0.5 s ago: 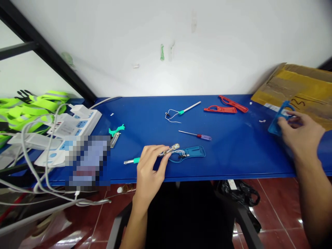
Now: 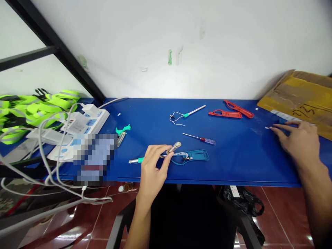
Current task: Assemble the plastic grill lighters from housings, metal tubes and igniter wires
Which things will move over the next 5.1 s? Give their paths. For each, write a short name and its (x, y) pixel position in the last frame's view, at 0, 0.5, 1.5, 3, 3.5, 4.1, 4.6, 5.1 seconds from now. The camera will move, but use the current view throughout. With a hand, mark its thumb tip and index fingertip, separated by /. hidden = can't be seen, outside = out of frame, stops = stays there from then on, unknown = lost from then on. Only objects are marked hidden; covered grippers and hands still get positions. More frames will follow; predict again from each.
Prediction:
clear lighter fuel tank: (174, 147) (169, 148) (172, 148) (193, 157) stops
small white plastic piece: (267, 128) (263, 127) (258, 126) stops
left hand: (171, 152)/(173, 148) (169, 151)/(171, 147) (169, 152)/(171, 148) (191, 160)/(194, 152) stops
right hand: (272, 127)/(274, 127) (267, 127)/(265, 128) (259, 127)/(260, 129) (199, 157)/(196, 158) (199, 157)/(196, 157) (198, 156)/(191, 155) (197, 159)/(190, 157) (196, 159)/(193, 158)

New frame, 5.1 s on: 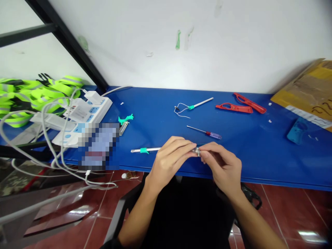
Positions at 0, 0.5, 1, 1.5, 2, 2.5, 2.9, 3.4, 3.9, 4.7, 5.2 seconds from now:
clear lighter fuel tank: (197, 150) (201, 144) (200, 139) (196, 142) (195, 143) (205, 138) (220, 134) (232, 137) stops
blue housing with metal tube and wires: (153, 149) (153, 149) (153, 149) (153, 149) (153, 149) (153, 149) (153, 149) (153, 149) (153, 149) (194, 150) (194, 150)
green plastic trigger: (129, 118) (129, 118) (129, 118) (129, 118) (129, 118) (129, 118) (130, 118) (192, 143) (195, 148) (189, 148) (189, 149)
left hand: (194, 154)/(200, 147) (200, 150)/(208, 145) (194, 139)/(192, 136) (190, 141)/(189, 145) (190, 142)/(190, 144) (186, 131)/(183, 133) (134, 115)/(128, 117) (188, 144)/(193, 141) (192, 148)/(197, 144) (185, 147)/(187, 147) (186, 147)/(183, 149)
right hand: (201, 153)/(198, 152) (204, 148)/(197, 140) (206, 143)/(199, 137) (202, 145)/(193, 141) (201, 146)/(192, 141) (209, 140)/(204, 135) (224, 136)/(219, 132) (206, 153)/(199, 137) (200, 151)/(196, 145) (196, 154)/(196, 146) (197, 153)/(196, 146)

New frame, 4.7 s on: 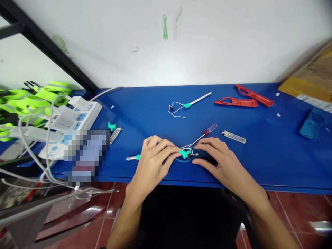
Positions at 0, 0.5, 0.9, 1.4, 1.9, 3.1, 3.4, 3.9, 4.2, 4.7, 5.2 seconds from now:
blue housing with metal tube and wires: (191, 154) (192, 155) (192, 156) (190, 157) (184, 156) (184, 158) (184, 158) (183, 158) (183, 157) (177, 155) (177, 154)
left hand: (180, 153)/(182, 153) (182, 153)/(179, 154) (183, 152)/(180, 155) (178, 153)/(182, 152) (176, 151)/(182, 150) (182, 149)/(181, 151) (181, 149)/(180, 151) (183, 150)/(183, 152) (181, 160)/(182, 149) (172, 158)/(173, 142) (171, 154)/(176, 149)
right hand: (194, 160)/(193, 150) (194, 159)/(193, 150) (196, 158)/(194, 156) (196, 158)/(196, 156) (196, 156)/(198, 155) (195, 157)/(198, 155) (194, 157)/(197, 155) (195, 158)/(197, 155) (194, 156)/(197, 154) (200, 158)/(185, 152) (197, 160)/(183, 153)

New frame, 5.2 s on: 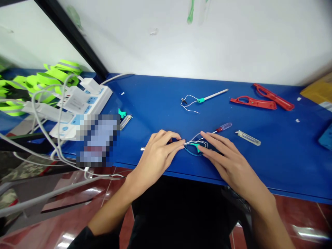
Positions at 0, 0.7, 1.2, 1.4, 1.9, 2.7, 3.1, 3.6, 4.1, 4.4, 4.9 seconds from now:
clear lighter fuel tank: (249, 138) (249, 138) (249, 138) (249, 138) (249, 138) (249, 138) (226, 147) (222, 154) (230, 158) hidden hidden
blue housing with metal tube and wires: (191, 147) (191, 147) (194, 148) (195, 149) (195, 150) (198, 153) (206, 155) (206, 155) (225, 161) (146, 151) (187, 145)
green plastic trigger: (197, 147) (198, 147) (198, 148) (199, 148) (200, 149) (200, 153) (202, 155) (207, 153) hidden hidden hidden
left hand: (182, 147)/(187, 143) (181, 146)/(185, 145) (188, 149)/(192, 140) (189, 148)/(195, 141) (184, 147)/(196, 144) (194, 156)/(195, 147) (206, 151)/(203, 147) (209, 141)/(202, 147) (215, 146)/(215, 151) (218, 153)/(219, 152) (219, 151)/(214, 152)
right hand: (208, 156)/(195, 147) (207, 157)/(196, 149) (207, 157)/(195, 145) (208, 157)/(196, 143) (208, 156)/(195, 142) (242, 146)/(247, 128) (234, 152)/(227, 142) (223, 159)/(216, 150) (224, 161)/(215, 149) (225, 161)/(215, 150) (226, 161)/(218, 154)

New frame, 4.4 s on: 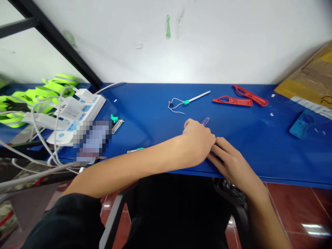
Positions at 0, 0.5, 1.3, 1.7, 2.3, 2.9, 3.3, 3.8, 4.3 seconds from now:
blue housing with metal tube and wires: (135, 150) (173, 143) (181, 148) (180, 147) (178, 148) (180, 146) (179, 146) (183, 148) (184, 148)
left hand: (201, 148)/(202, 147) (201, 146)/(198, 147) (176, 142)/(176, 145) (177, 143)/(177, 147) (167, 146)/(169, 146) (171, 145)/(171, 146) (170, 145)/(171, 146) (169, 147)/(183, 142) (168, 145)/(183, 144)
right hand: (206, 154)/(196, 144) (207, 154)/(200, 148) (205, 153)/(198, 144) (208, 149)/(200, 140) (193, 144)/(190, 143) (196, 142)/(192, 144) (192, 142)/(191, 140) (195, 145)/(194, 144) (196, 142)/(196, 144)

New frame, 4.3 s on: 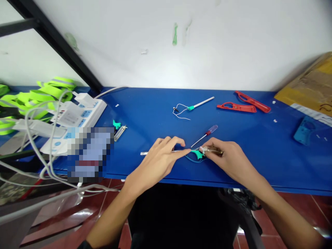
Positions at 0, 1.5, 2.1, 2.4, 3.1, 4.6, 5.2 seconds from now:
clear lighter fuel tank: (212, 150) (222, 147) (226, 151) (219, 152) (220, 151) (219, 150) (217, 149)
blue housing with metal tube and wires: (192, 156) (210, 155) stops
green plastic trigger: (198, 154) (207, 157) (206, 156) stops
left hand: (175, 153)/(191, 152) (210, 151)/(207, 150) (210, 149)/(209, 151) (212, 156)/(210, 151) (210, 164)/(207, 152) (212, 159)/(208, 148) (213, 164)/(208, 149)
right hand: (204, 149)/(203, 152) (222, 150)/(217, 144) (225, 153)/(221, 150) stops

